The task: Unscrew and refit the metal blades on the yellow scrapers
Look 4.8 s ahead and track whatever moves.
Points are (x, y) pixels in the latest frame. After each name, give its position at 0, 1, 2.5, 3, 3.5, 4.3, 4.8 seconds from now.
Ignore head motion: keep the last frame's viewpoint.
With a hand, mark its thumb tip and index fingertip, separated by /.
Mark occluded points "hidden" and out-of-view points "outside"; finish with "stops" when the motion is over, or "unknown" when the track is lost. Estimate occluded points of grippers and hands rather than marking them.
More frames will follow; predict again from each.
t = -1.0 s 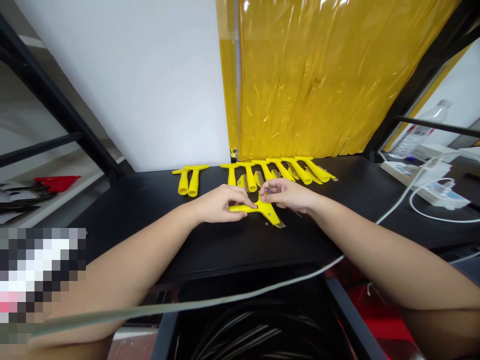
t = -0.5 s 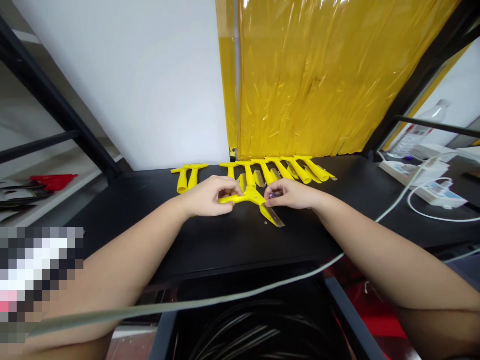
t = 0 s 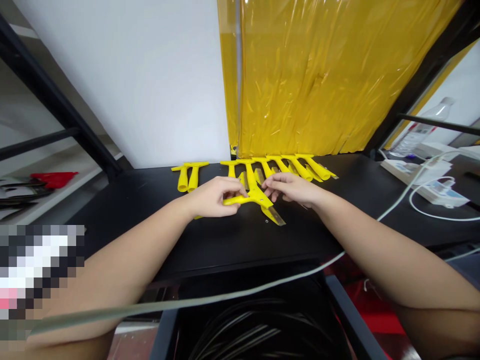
yellow scraper handle: (243, 199) (242, 197) (234, 193) (234, 193) (234, 193) (279, 175) (295, 162)
small thin screwdriver: (289, 202) (289, 208) (276, 199) (276, 207) (279, 199) hidden hidden
left hand: (236, 205)/(245, 202) (240, 203)/(249, 199) (229, 201)/(231, 197) (230, 201)/(232, 197) (231, 200)/(233, 196) (269, 175)/(264, 169) (273, 218)/(277, 215)
right hand: (263, 188)/(263, 191) (261, 202)/(262, 197) (266, 216)/(264, 214) (267, 224)/(266, 224) (269, 214)/(270, 212) (274, 183)/(274, 174) (286, 168)/(289, 162)

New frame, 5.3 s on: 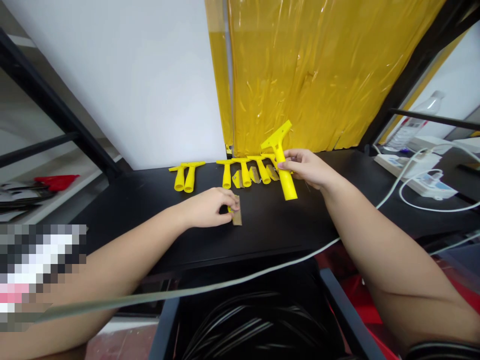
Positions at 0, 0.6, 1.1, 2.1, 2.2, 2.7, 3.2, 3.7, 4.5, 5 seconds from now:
yellow scraper handle: (283, 162) (279, 164) (280, 164) (278, 166) (279, 165) (278, 166) (275, 169) (249, 177) (195, 169) (203, 175)
metal blade with yellow clamp plate: (235, 210) (214, 195) (217, 183) stops
left hand: (230, 215)/(239, 214) (210, 197)/(215, 196) (214, 187)/(219, 183) (205, 191)/(208, 190) (207, 191)/(210, 190) (206, 189)/(210, 189) (215, 179)/(218, 178) (260, 200)/(255, 183) (203, 179)/(197, 179) (209, 181)/(204, 180)
right hand: (275, 168)/(276, 163) (273, 171)/(274, 166) (273, 171)/(274, 167) (273, 173)/(273, 167) (273, 173)/(274, 167) (273, 173)/(273, 167) (270, 176)/(271, 170) (247, 184)/(250, 178) (255, 182)/(257, 181) (257, 182)/(258, 181)

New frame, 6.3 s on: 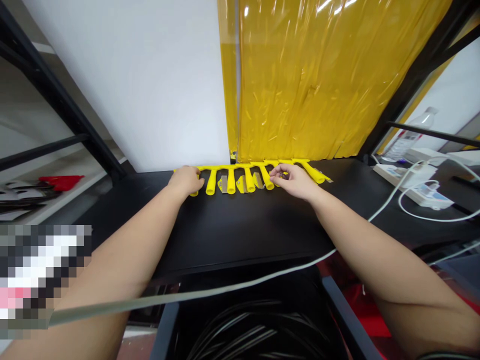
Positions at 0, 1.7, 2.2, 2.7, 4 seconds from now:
yellow scraper handle: (194, 182) (177, 176) (206, 176) (237, 203) (240, 205)
yellow scraper with blade: (177, 172) (156, 180) (159, 182) stops
small thin screwdriver: (283, 175) (284, 171) (284, 157) (266, 162) (255, 181)
metal blade with yellow clamp plate: hidden hidden (233, 173) (258, 208) (259, 209)
left hand: (204, 180)/(200, 174) (191, 181)/(177, 176) (206, 183)/(207, 174) (234, 212)/(238, 206) (236, 212)/(241, 205)
right hand: (270, 180)/(271, 178) (272, 175)/(273, 174) (273, 160)/(273, 158) (258, 157)/(266, 151) (250, 172)/(260, 168)

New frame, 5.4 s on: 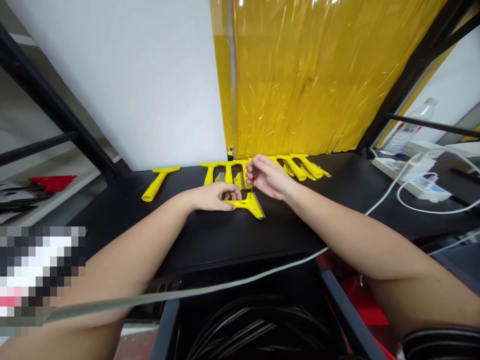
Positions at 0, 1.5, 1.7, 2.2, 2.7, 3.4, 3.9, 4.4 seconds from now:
small thin screwdriver: (252, 180) (259, 182) (257, 182) (257, 182) (259, 181) (258, 181) (260, 181) (263, 188)
right hand: (250, 158)/(256, 164) (256, 153)/(258, 162) (256, 154)/(260, 164) (253, 155)/(257, 166) (256, 151)/(255, 164) (255, 152)/(258, 167) (258, 148)/(254, 163) (261, 160)/(265, 176)

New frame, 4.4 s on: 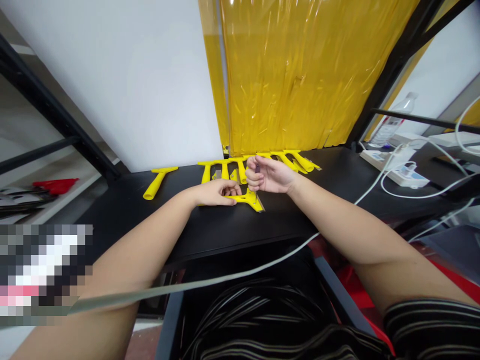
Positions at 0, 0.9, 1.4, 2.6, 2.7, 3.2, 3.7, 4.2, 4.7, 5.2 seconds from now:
right hand: (252, 155)/(257, 170) (249, 178)/(259, 169) (249, 183)/(260, 172) (250, 181)/(260, 172) (250, 179)/(253, 175) (252, 171)/(252, 179) (251, 166)/(254, 182) (247, 164)/(247, 177) (249, 166)/(251, 173) (250, 163)/(255, 174)

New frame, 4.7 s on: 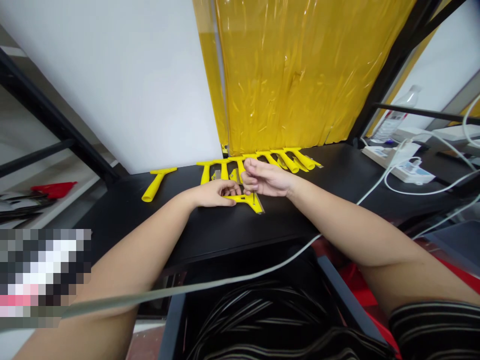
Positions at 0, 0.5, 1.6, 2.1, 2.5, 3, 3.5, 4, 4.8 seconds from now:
yellow scraper handle: (237, 199) (237, 198) (238, 198) (238, 199) (238, 199) (237, 199) (235, 196) (232, 188) (234, 183)
small thin screwdriver: (254, 187) (254, 186) (253, 187) (254, 186) (254, 187) (253, 185) (264, 164) (258, 174) (257, 169)
left hand: (237, 206)/(241, 198) (237, 205)/(240, 199) (236, 205)/(241, 198) (236, 205)/(240, 198) (236, 205)/(240, 198) (236, 206)/(240, 198) (234, 204)/(237, 195) (235, 195)/(236, 187) (236, 190)/(241, 183)
right hand: (247, 166)/(250, 173) (249, 163)/(254, 173) (246, 168)/(252, 173) (245, 163)/(251, 177) (245, 163)/(250, 176) (246, 159)/(249, 171) (256, 147)/(258, 158) (245, 185)/(249, 181) (245, 173)/(247, 173)

